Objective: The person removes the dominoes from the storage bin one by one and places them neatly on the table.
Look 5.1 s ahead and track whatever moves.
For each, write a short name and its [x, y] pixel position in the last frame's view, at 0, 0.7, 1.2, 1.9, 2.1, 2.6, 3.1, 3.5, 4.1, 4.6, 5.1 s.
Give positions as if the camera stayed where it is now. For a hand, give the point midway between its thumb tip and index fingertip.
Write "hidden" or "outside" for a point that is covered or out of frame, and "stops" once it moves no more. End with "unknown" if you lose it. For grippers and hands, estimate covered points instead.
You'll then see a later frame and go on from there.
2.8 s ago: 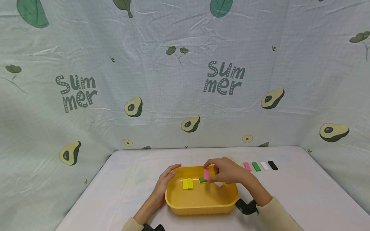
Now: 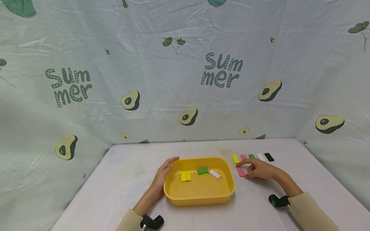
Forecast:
yellow domino: [188, 176] [188, 176] [188, 176] [188, 176] [188, 176] [188, 176] [188, 176] [188, 178] [190, 180] [190, 182] [190, 184]
right hand: [237, 172] [236, 168] [230, 164] [204, 164] [197, 166] [184, 170] [185, 176] [187, 182] [188, 182] [188, 183] [186, 186]

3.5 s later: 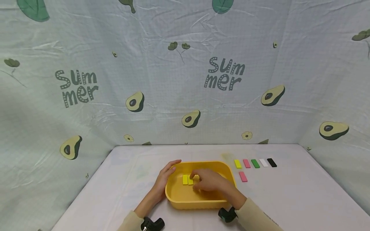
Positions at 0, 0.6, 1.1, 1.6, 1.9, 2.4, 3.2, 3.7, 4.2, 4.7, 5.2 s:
yellow domino: [190, 180] [192, 182] [191, 184] [192, 186] [192, 187] [192, 187] [192, 187] [193, 185] [206, 167] [234, 157] [251, 159]
right hand: [189, 185] [190, 185] [190, 186] [188, 188] [189, 189] [188, 189] [188, 189] [189, 187] [203, 168] [232, 159] [247, 161]

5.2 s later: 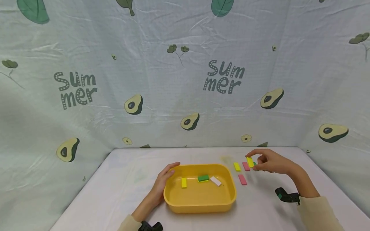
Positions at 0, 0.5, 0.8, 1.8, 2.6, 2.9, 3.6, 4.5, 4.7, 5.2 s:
yellow domino: [250, 162] [253, 175] stops
yellow domino: [184, 183] [184, 183] [184, 183] [184, 183] [184, 183] [184, 183] [184, 183] [188, 186] [189, 188] [190, 188]
right hand: [246, 163] [249, 175] [249, 178] [248, 174] [224, 165] [207, 169] [185, 179] [185, 189] stops

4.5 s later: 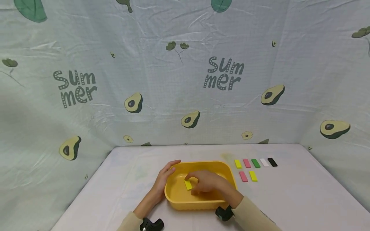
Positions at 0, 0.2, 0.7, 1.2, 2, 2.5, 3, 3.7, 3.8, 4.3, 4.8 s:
yellow domino: [188, 185] [189, 186] [191, 187] [192, 183] [201, 172] [210, 167] [230, 163] [256, 164] [258, 166] [262, 173] [262, 176]
right hand: [186, 187] [186, 188] [188, 189] [189, 185] [198, 173] [207, 168] [227, 165] [253, 165] [255, 166] [259, 173] [258, 176]

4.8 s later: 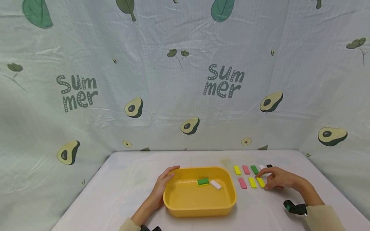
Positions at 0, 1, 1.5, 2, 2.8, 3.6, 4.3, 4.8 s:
right hand: [257, 182] [248, 174] [237, 173] [226, 175] [201, 176] [201, 184] [204, 186] [203, 183]

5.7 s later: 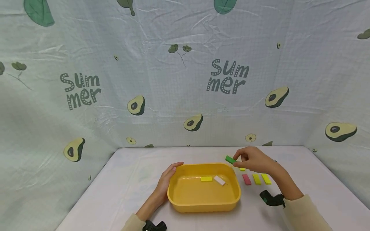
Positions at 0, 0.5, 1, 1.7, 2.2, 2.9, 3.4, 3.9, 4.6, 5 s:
green domino: [231, 160] [265, 165] [276, 176] [275, 179] [275, 177] [275, 178] [276, 180] [276, 180] [276, 180] hidden
right hand: [231, 164] [265, 169] [276, 176] [274, 178] [273, 178] [271, 174] [263, 170] [252, 167] [233, 167] [220, 167]

